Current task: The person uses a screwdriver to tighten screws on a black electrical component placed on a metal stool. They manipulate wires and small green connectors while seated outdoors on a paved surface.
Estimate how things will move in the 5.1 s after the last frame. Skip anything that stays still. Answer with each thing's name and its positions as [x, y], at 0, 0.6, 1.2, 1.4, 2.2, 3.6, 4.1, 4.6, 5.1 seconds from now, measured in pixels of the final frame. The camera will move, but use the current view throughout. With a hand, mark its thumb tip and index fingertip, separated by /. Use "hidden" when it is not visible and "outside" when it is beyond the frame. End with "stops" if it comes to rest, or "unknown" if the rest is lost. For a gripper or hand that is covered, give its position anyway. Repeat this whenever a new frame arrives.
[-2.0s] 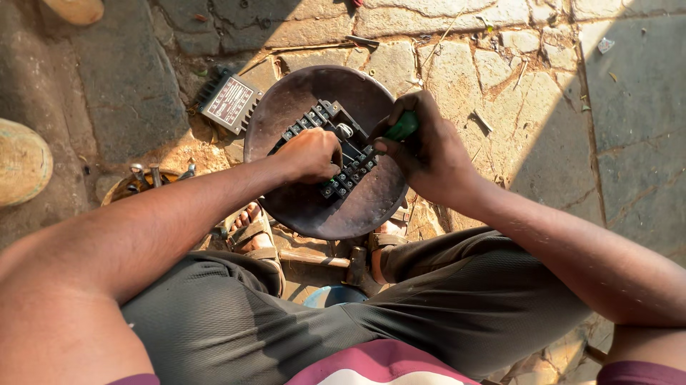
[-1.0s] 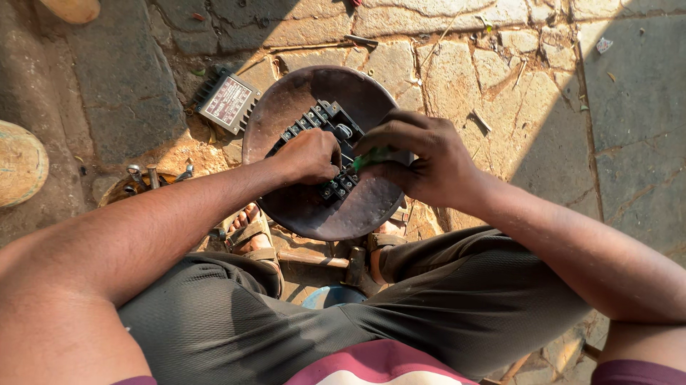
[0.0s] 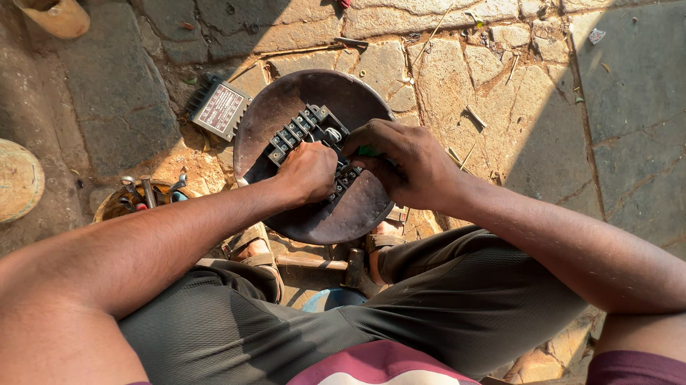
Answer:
green-handled screwdriver: [364, 153] [299, 162] [285, 219] [290, 211] [302, 231] [349, 100] [344, 85] [316, 96] [314, 98]
black electrical component with terminals: [316, 153] [284, 156] [272, 156] [276, 162] [281, 165] [293, 104] [290, 92] [270, 97] [271, 106]
small green circuit board: hidden [318, 178] [318, 178] [318, 178] [318, 178] [318, 178] [326, 173] [333, 174] [335, 175]
left hand: [322, 178]/[319, 176] [267, 185]/[260, 111] [252, 198]/[251, 116] [255, 204]/[256, 125] [257, 210]/[258, 126] [267, 146]/[261, 64] [275, 135]/[262, 58] [264, 139]/[243, 67] [260, 146]/[246, 79]
right hand: [360, 163]/[350, 150] [306, 163]/[300, 156] [314, 277]/[287, 264] [316, 258]/[286, 233] [320, 285]/[307, 276] [303, 116]/[315, 122] [304, 110]/[309, 111] [277, 121]/[288, 118] [281, 125]/[287, 118]

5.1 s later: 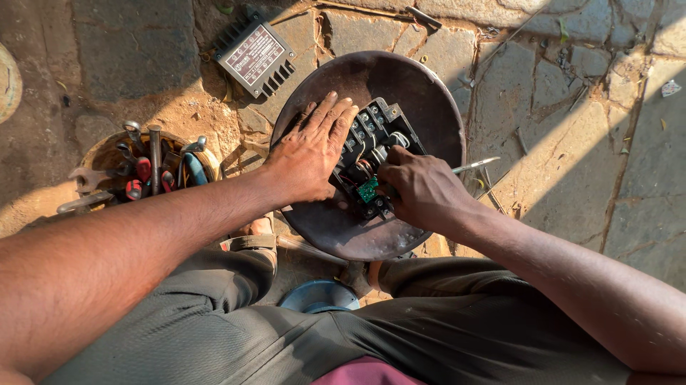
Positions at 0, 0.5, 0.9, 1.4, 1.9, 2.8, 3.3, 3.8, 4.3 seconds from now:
green-handled screwdriver: [442, 174] [468, 253] [547, 251] [538, 196] [534, 176] [489, 224] [467, 214] [452, 210] [447, 209]
black electrical component with terminals: [371, 157] [411, 238] [453, 244] [463, 219] [461, 217] [414, 180] [396, 174] [389, 177] [384, 178]
small green circuit board: [368, 189] hidden hidden hidden [384, 144] [304, 102] [298, 91] stops
left hand: [333, 196]/[346, 109] [408, 248]/[349, 163] [408, 222]/[386, 173] [444, 202]/[431, 163] [452, 213]/[439, 206] [405, 163]/[381, 150] [383, 155]/[362, 147] [367, 150]/[345, 147] [364, 153]/[342, 146]
right hand: [381, 192]/[391, 186] [450, 263]/[458, 254] [518, 263]/[526, 250] [504, 209]/[503, 200] [496, 186]/[495, 178] [420, 230]/[423, 215] [398, 217]/[401, 205] [382, 230]/[385, 211] [375, 237]/[380, 208]

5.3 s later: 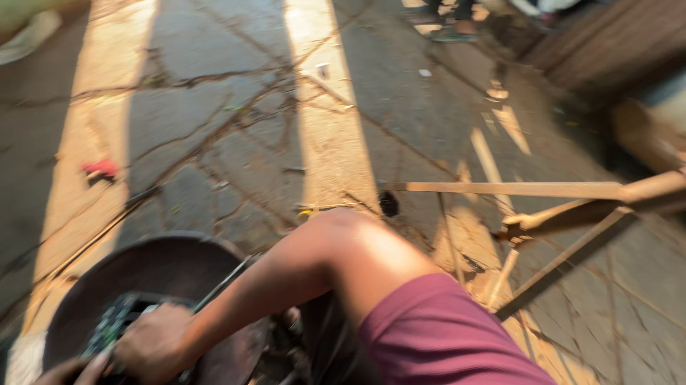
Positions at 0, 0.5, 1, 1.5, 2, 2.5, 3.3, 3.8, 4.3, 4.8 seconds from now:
green-handled screwdriver: [206, 301] [203, 299] [212, 256] [257, 321] [312, 332] [302, 324] [298, 308] [298, 305] [294, 285] [196, 244]
black electrical component with terminals: [131, 337] [139, 353] [159, 353] [167, 348] [179, 337] [178, 337] [182, 335] [173, 342] [176, 336] [178, 330]
small green circuit board: hidden hidden [114, 356] [141, 353] [131, 364] [111, 381] [138, 374] outside outside outside
left hand: [124, 319]/[122, 325] [112, 350]/[101, 353] [114, 370]/[113, 372] [129, 370]/[130, 364] [151, 360]/[151, 356] [150, 363]/[154, 358] [167, 359]/[168, 354] outside/[195, 374] [157, 351]/[149, 347] [133, 347]/[97, 359]
right hand: [134, 375]/[134, 369] [156, 378]/[149, 364] [152, 338]/[143, 317] outside outside outside [311, 377]/[287, 381] [311, 374]/[288, 374] [307, 347]/[291, 348] [191, 260]/[166, 253]

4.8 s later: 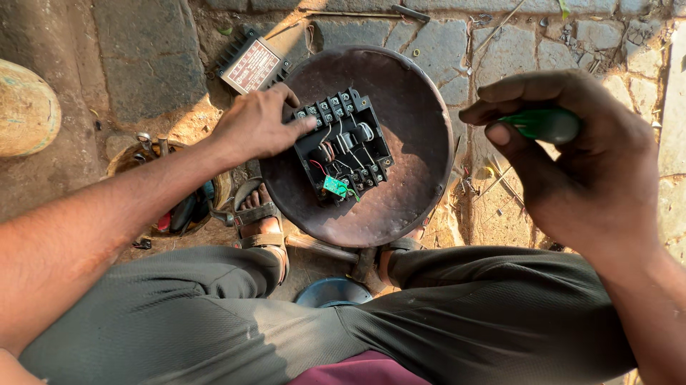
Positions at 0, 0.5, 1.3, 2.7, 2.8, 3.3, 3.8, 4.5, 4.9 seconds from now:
green-handled screwdriver: [527, 124] [490, 116] [451, 140] [405, 44] [413, 53] [413, 78] [408, 66] [411, 93] [410, 93]
black electrical component with terminals: [342, 145] [341, 143] [370, 157] [357, 140] [360, 141] [367, 148] [364, 146] [365, 147] [375, 159]
left hand: [314, 122]/[287, 101] [304, 143]/[284, 110] [321, 125]/[354, 86] [380, 93]/[386, 75] [385, 92]/[393, 75] [391, 112]/[397, 100] [387, 107]/[393, 91] [391, 102]/[392, 100] [393, 111]/[396, 88]
right hand: [493, 131]/[492, 98] [463, 127]/[459, 96] [420, 171]/[437, 123] [396, 54]/outside [404, 55]/[409, 5] [380, 94]/[417, 52] [387, 82]/[410, 42] [412, 66]/[411, 95] [424, 48]/[417, 100]

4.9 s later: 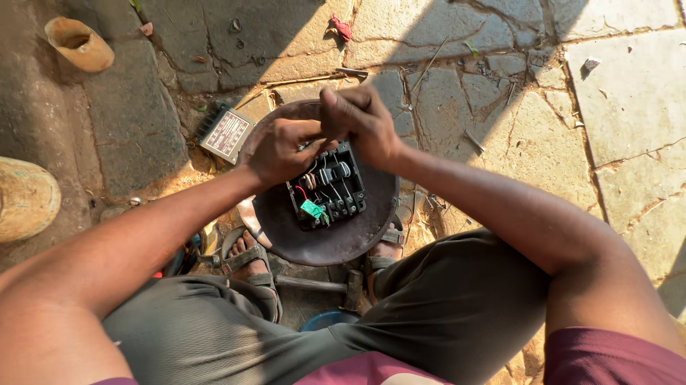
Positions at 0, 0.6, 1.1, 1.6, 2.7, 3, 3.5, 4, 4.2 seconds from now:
green-handled screwdriver: [328, 125] [328, 125] [329, 126] [328, 80] [339, 94] [335, 96] [330, 100] [348, 81] [339, 103]
black electrical component with terminals: [326, 181] [335, 176] [337, 172] [330, 162] [332, 156] [334, 157] [335, 157] [338, 151] [339, 156]
left hand: [331, 143]/[329, 126] [305, 159]/[292, 165] [312, 173]/[303, 191] [303, 168]/[291, 166] [314, 154]/[298, 158] [316, 156]/[304, 153] [307, 162]/[299, 161] [327, 114]/[320, 98] [346, 118]/[343, 109]
right hand: [330, 96]/[339, 130] [314, 91]/[340, 117] [318, 87]/[321, 113] [334, 55]/[344, 96] [350, 70]/[343, 88] [319, 112]/[313, 111] [318, 112]/[318, 99] [340, 99]/[324, 72] [337, 109]/[313, 82]

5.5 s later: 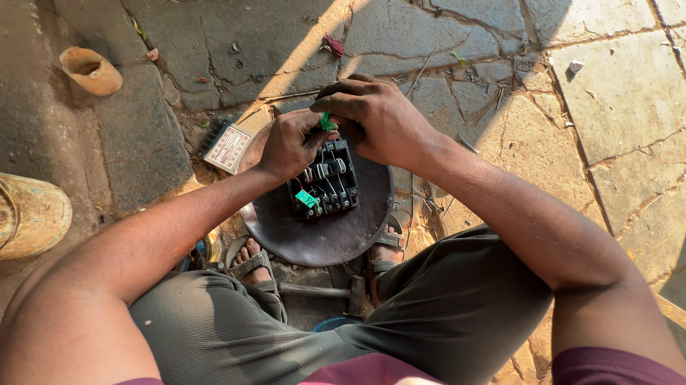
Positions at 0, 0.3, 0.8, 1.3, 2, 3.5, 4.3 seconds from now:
green-handled screwdriver: [326, 121] [328, 121] [326, 123] [324, 119] [339, 105] hidden [326, 120]
left hand: [339, 136]/[333, 126] [339, 134]/[335, 125] [340, 136]/[331, 131] [336, 132]/[328, 128] [296, 175]/[280, 181] [308, 178]/[303, 184] [319, 129]/[330, 121]
right hand: [342, 125]/[315, 108] [344, 124]/[317, 107] [338, 125]/[316, 110] [329, 122]/[314, 107] [307, 101]/[327, 111] [257, 160]/[271, 155] [320, 135]/[302, 93]

